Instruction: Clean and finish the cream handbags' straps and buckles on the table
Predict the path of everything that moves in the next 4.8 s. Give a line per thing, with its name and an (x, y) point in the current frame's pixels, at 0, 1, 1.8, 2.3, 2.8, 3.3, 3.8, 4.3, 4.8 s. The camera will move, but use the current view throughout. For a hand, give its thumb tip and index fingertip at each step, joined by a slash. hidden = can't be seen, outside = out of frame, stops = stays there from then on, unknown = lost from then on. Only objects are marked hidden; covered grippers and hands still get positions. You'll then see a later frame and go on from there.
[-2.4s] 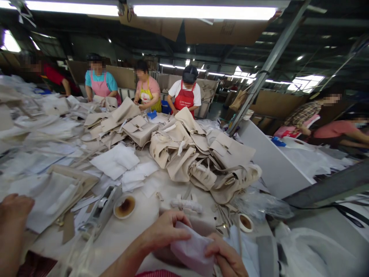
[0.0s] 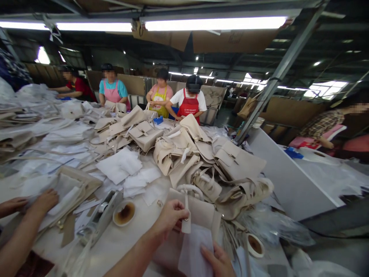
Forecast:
cream handbag with gold clasp: (193, 227) (185, 237) (189, 240) (188, 239) (189, 239) (190, 236) (187, 239) (183, 246) (186, 244)
white protective wrapping sheet: (196, 251) (183, 246) (183, 253) (184, 249) (182, 251) (179, 250) (176, 250) (174, 246) (176, 251)
left hand: (187, 214)/(184, 213) (171, 219)/(173, 241) (191, 232)/(190, 236) (192, 229)/(187, 235) (193, 227)/(187, 234) (188, 227)/(181, 234) (187, 222)/(179, 234) (185, 219)/(177, 231) (186, 223)/(180, 231)
right hand: (198, 242)/(194, 238) (186, 229)/(181, 225) (188, 238)/(184, 230) (189, 247)/(182, 240) (191, 240)/(186, 245) (188, 240)/(179, 247) (192, 229)/(188, 227) (186, 217)/(178, 212) (180, 232)/(180, 237)

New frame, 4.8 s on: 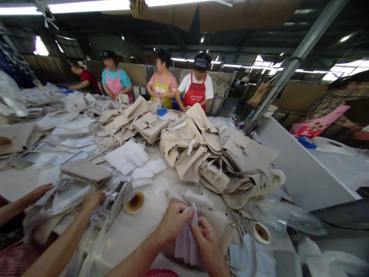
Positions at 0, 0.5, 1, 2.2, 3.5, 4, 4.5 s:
cream handbag with gold clasp: (197, 233) (198, 232) (200, 236) (194, 237) (201, 228) (198, 225) (197, 227)
white protective wrapping sheet: (187, 239) (192, 241) (191, 241) (185, 232) (186, 226) (184, 218) (186, 213)
left hand: (197, 214)/(191, 221) (194, 223)/(193, 226) (196, 214)/(191, 219) (192, 217)/(186, 218) (194, 210)/(188, 208) (195, 204)/(187, 203) (187, 207)/(187, 209)
right hand: (190, 222)/(190, 226) (190, 226)/(189, 230) (186, 254)/(183, 239) (191, 217)/(191, 212) unknown

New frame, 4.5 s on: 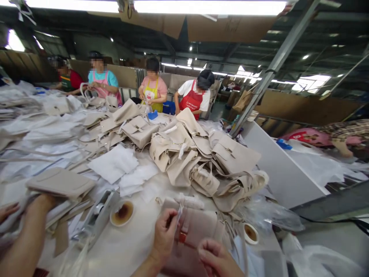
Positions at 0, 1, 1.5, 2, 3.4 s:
white protective wrapping sheet: (177, 223) (175, 219) (170, 237) (172, 238) (173, 245)
left hand: (178, 216)/(178, 219) (173, 223)/(179, 224) (175, 220)/(178, 217) (176, 220)/(169, 224) (179, 228)/(171, 225)
right hand: (198, 253)/(202, 262) (174, 213)/(179, 222) (176, 219)/(177, 219) (177, 213)/(177, 215) (176, 224)/(174, 212)

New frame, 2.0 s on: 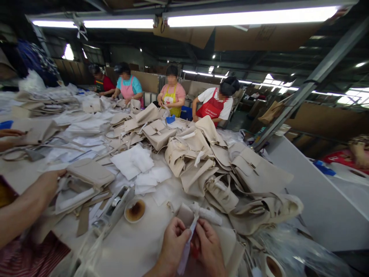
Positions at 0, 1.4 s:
cream handbag with gold clasp: (202, 242) (207, 250)
white protective wrapping sheet: (187, 246) (188, 254)
left hand: (192, 228)/(183, 230) (195, 237)/(187, 233)
right hand: (193, 221)/(192, 224) (193, 233)/(190, 219)

